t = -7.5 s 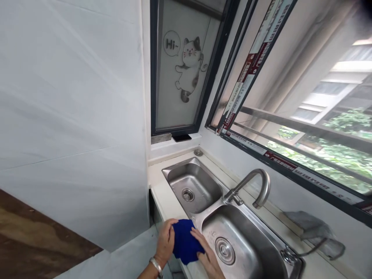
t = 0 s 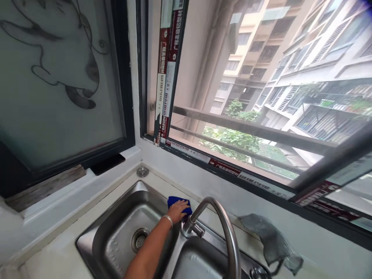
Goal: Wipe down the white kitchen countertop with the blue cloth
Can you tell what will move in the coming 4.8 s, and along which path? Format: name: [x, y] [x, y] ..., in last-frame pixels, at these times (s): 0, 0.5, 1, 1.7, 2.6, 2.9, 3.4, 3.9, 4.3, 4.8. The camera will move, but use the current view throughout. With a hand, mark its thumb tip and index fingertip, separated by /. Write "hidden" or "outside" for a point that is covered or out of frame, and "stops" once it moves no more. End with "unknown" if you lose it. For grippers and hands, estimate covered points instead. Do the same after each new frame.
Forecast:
blue cloth: [179, 205] [153, 262] outside outside outside outside outside outside outside outside
left hand: [186, 215]/[190, 208] [137, 247]/[160, 243] outside outside unknown

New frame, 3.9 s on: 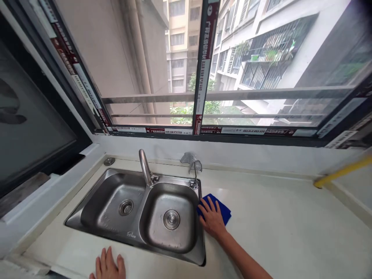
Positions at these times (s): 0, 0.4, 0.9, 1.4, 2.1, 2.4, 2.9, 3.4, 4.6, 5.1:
blue cloth: [214, 212] [222, 260] [212, 197] [210, 177] [211, 197] [213, 224] [217, 249] [211, 205] [167, 262] [129, 238]
left hand: [118, 257]/[110, 249] [117, 259]/[109, 250] [118, 257]/[109, 249] [117, 256]/[108, 250] [116, 259]/[109, 251] [116, 261]/[109, 252] [117, 261]/[109, 251] [118, 259]/[109, 251] [115, 266]/[111, 253] [112, 270]/[111, 253]
right hand: [202, 216]/[198, 206] [211, 276]/[201, 258] [203, 197]/[200, 190] [199, 175]/[200, 172] [200, 198]/[198, 193] [201, 231]/[197, 224] [210, 256]/[200, 246] [199, 204]/[198, 197] [155, 266]/[151, 251] [116, 243]/[115, 239]

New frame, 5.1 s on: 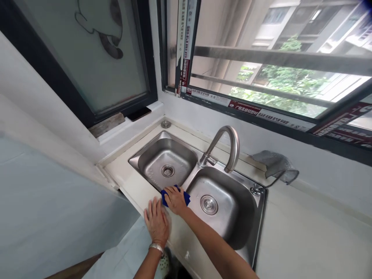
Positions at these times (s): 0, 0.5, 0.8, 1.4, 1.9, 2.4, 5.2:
blue cloth: [175, 197] [185, 213] [211, 238] [179, 203] [193, 173] [185, 181] [221, 162]
left hand: [160, 212]/[160, 200] [159, 211]/[159, 199] [149, 209]/[150, 199] [148, 199]/[138, 195] stops
right hand: [165, 194]/[163, 190] [175, 213]/[174, 201] [199, 235]/[195, 221] [178, 202]/[174, 195] [192, 172]/[191, 166] [187, 179]/[185, 173] [218, 162]/[211, 155]

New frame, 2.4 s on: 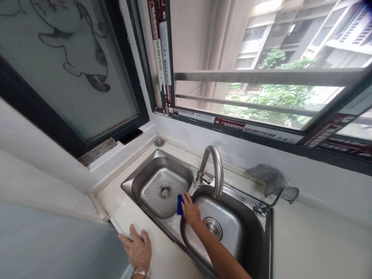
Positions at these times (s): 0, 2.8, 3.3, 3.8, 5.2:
blue cloth: [182, 205] [218, 179] [221, 181] [237, 190] [293, 230]
right hand: [184, 203]/[182, 195] [215, 180]/[207, 172] [220, 182]/[212, 173] [234, 192]/[228, 180] [288, 230]/[287, 217]

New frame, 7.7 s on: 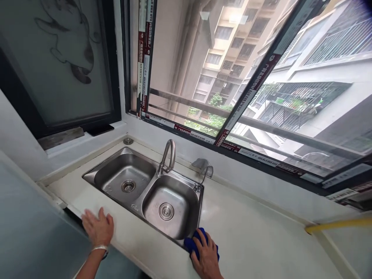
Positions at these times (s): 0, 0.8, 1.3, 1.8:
blue cloth: [201, 246] [211, 213] [214, 192] [213, 194]
right hand: [195, 251]/[192, 239] [207, 211]/[206, 204] [209, 187]/[211, 184] [205, 194]/[202, 189]

